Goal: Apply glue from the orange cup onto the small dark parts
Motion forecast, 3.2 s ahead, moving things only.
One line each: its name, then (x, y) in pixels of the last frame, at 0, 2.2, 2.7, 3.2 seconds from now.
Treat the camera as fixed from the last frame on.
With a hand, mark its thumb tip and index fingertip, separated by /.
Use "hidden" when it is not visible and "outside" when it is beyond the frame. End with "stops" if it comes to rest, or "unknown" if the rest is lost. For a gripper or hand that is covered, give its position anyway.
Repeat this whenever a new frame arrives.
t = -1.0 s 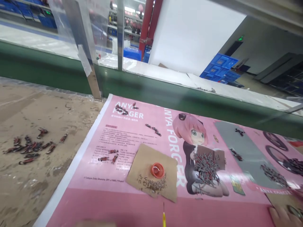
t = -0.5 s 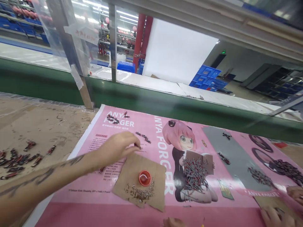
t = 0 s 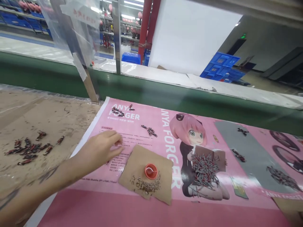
thin brush with yellow tip: hidden outside outside (122, 224)
left hand: (124, 146)/(120, 144) outside/(125, 207) (116, 216)/(125, 218) unknown
right hand: (284, 201)/(251, 195) (131, 225)/outside (128, 217)/outside (124, 221)/outside

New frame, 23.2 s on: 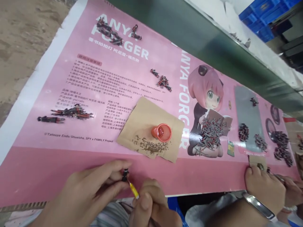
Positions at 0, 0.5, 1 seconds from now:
thin brush with yellow tip: (135, 192) (133, 188) (131, 185)
left hand: (122, 179)/(137, 166) (122, 180)/(134, 169) (124, 171)/(133, 167)

